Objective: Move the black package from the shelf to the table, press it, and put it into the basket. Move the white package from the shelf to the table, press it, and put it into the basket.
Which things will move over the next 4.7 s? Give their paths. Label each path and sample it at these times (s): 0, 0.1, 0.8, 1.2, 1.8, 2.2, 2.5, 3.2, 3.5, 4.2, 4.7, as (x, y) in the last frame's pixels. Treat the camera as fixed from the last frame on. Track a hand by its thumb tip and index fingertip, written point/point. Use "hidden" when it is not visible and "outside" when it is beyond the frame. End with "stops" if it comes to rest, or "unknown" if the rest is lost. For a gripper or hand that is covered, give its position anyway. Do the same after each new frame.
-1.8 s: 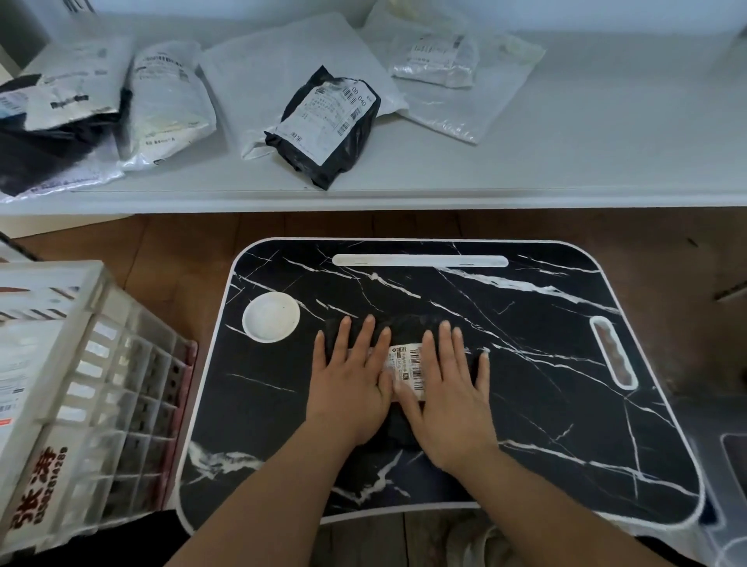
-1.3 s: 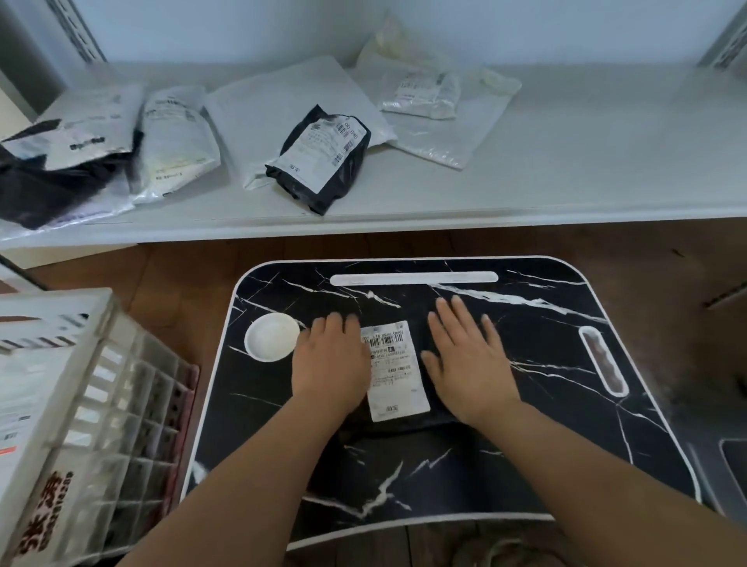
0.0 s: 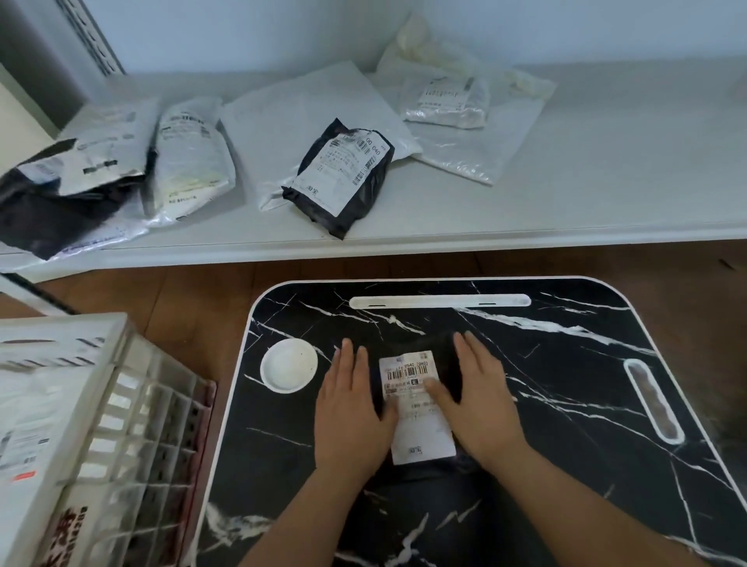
flat black package with white label: (417, 406) (415, 407) (11, 420) outside outside outside outside outside hidden hidden hidden
small crumpled black package: (340, 178) (340, 178) (340, 178) (340, 178) (340, 178) (340, 178) (340, 178) (340, 178) (340, 178) (337, 171) (355, 192)
left hand: (396, 386)/(361, 340) (373, 385)/(323, 358) (19, 366)/(44, 323) outside outside outside outside outside (57, 344)/(55, 288) (402, 211)/(411, 166) (383, 202)/(359, 145)
right hand: (422, 375)/(456, 327) (435, 380)/(473, 355) outside/(33, 341) outside outside outside outside outside (197, 374)/(233, 334) (489, 192)/(494, 182) (391, 172)/(404, 152)

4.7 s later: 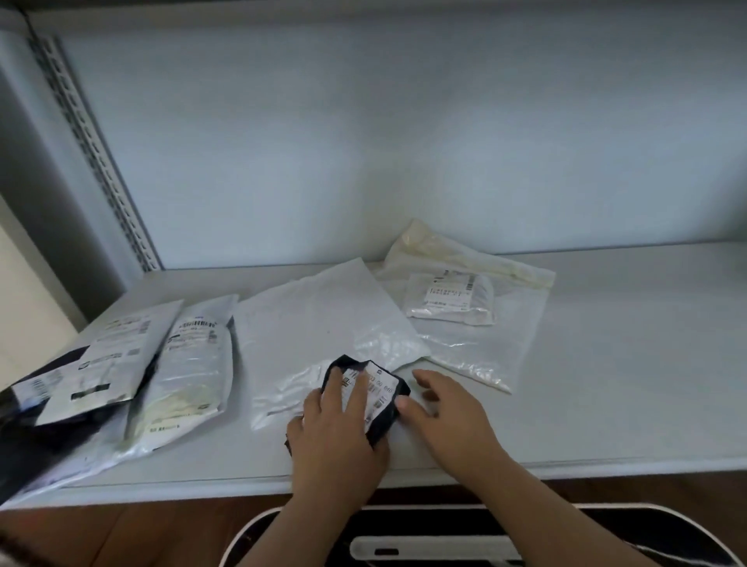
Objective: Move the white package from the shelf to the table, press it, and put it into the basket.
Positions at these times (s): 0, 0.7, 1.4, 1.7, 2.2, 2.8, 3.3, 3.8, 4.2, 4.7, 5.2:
small crumpled black package: (360, 400) (449, 392) (445, 397) (448, 398) stops
white padded package: (321, 331) (324, 336) (279, 209) (382, 485) outside outside outside outside outside outside outside
left hand: (390, 424)/(362, 358) (353, 412)/(346, 391) (125, 265)/(141, 179) outside outside outside outside outside outside outside outside
right hand: (397, 392)/(411, 363) (465, 400)/(482, 382) (450, 363)/(505, 318) (575, 485)/(598, 425) outside outside outside outside outside outside outside

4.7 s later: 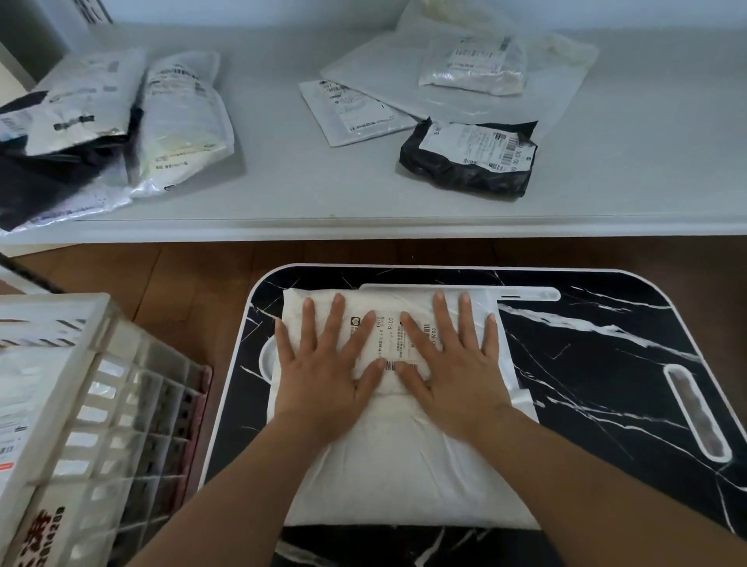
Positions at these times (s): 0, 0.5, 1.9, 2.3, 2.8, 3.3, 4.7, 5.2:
white padded package: (399, 406) (394, 397) (408, 378) (345, 306) (25, 345) (114, 413) (35, 407) (35, 407)
left hand: (381, 358)/(369, 307) (381, 359)/(368, 308) (316, 396)/(283, 401) (41, 391)/(58, 384) outside outside (24, 282)/(27, 277) (371, 209)/(364, 191)
right hand: (400, 361)/(404, 308) (400, 362)/(406, 312) (482, 393)/(505, 428) (350, 329)/(376, 338) outside outside (157, 318)/(175, 282) (514, 222)/(525, 188)

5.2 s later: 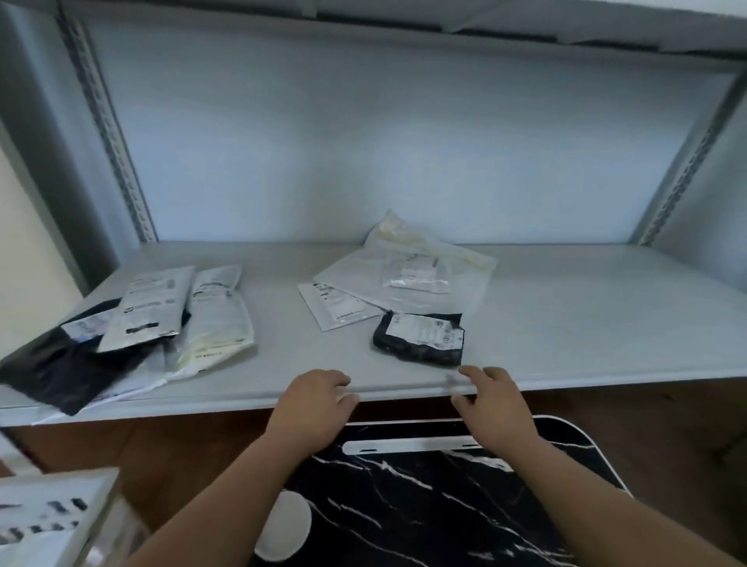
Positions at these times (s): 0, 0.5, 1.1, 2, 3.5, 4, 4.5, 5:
small crumpled black package: (420, 337) (428, 338) (419, 347) (322, 335) stops
large white bubble mailer: (411, 272) (411, 272) (418, 280) (586, 181) outside outside outside outside
left hand: (356, 387)/(349, 371) (420, 354)/(421, 312) (400, 351)/(399, 343) (528, 313)/(490, 225) (391, 563)/(364, 510) (399, 561)/(368, 512) (399, 559)/(369, 513) (406, 564)/(374, 496)
right hand: (453, 389)/(458, 364) (480, 300)/(468, 315) (467, 305)/(469, 304) (619, 127)/(647, 138) outside/(427, 516) outside/(421, 521) (397, 518)/(397, 466) outside

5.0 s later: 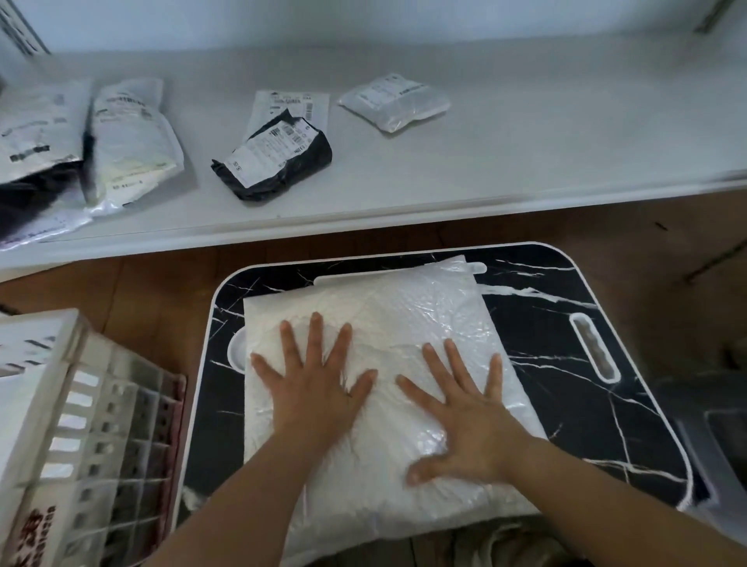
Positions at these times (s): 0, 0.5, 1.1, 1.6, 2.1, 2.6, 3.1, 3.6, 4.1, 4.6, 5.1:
large white bubble mailer: (383, 403) (388, 410) (388, 410) (398, 363) (377, 422) (358, 424) (351, 409) (352, 382) (346, 376) (341, 351) (346, 360)
left hand: (371, 368)/(343, 318) (359, 416)/(332, 359) (366, 439)/(311, 363) (309, 342)/(300, 325) (261, 452)/(308, 475) (378, 524)/(371, 470) (332, 393)/(317, 349) (341, 389)/(323, 351) (330, 342)/(315, 308) (326, 310)/(314, 272) (328, 313)/(312, 278)
right hand: (403, 471)/(397, 371) (425, 494)/(410, 388) (386, 485)/(382, 384) (493, 311)/(468, 326) (574, 281)/(537, 335) (460, 471)/(490, 402) (344, 426)/(362, 363) (343, 407)/(350, 346) (334, 330)/(343, 293) (328, 319)/(328, 278) (367, 290)/(396, 256)

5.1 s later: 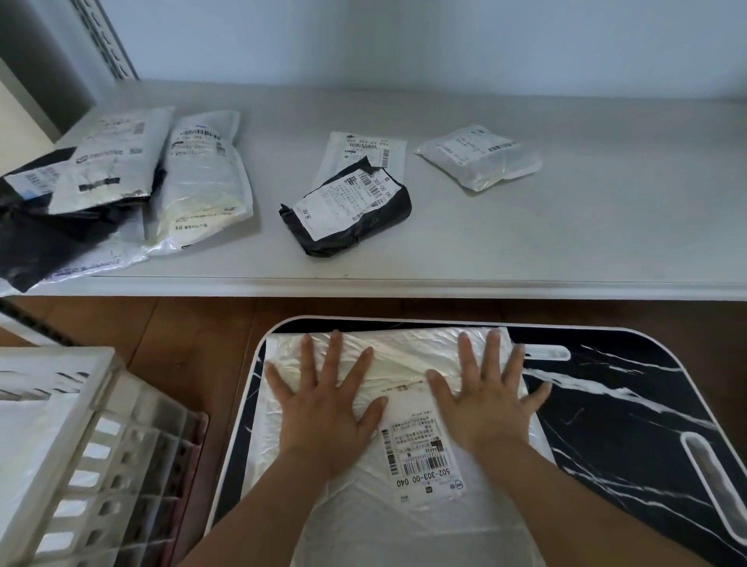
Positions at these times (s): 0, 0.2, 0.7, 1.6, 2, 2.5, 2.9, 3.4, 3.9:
large white bubble mailer: (399, 454) (403, 469) (427, 553) (433, 544) outside hidden hidden outside outside
left hand: (385, 394)/(368, 344) (378, 390)/(355, 338) (386, 518)/(380, 478) outside/(372, 513) (339, 532)/(250, 470) outside/(132, 522) outside outside outside
right hand: (432, 369)/(466, 330) (450, 393)/(498, 353) (416, 497)/(417, 466) outside/(491, 539) (548, 549)/(599, 540) outside/(511, 548) outside outside outside

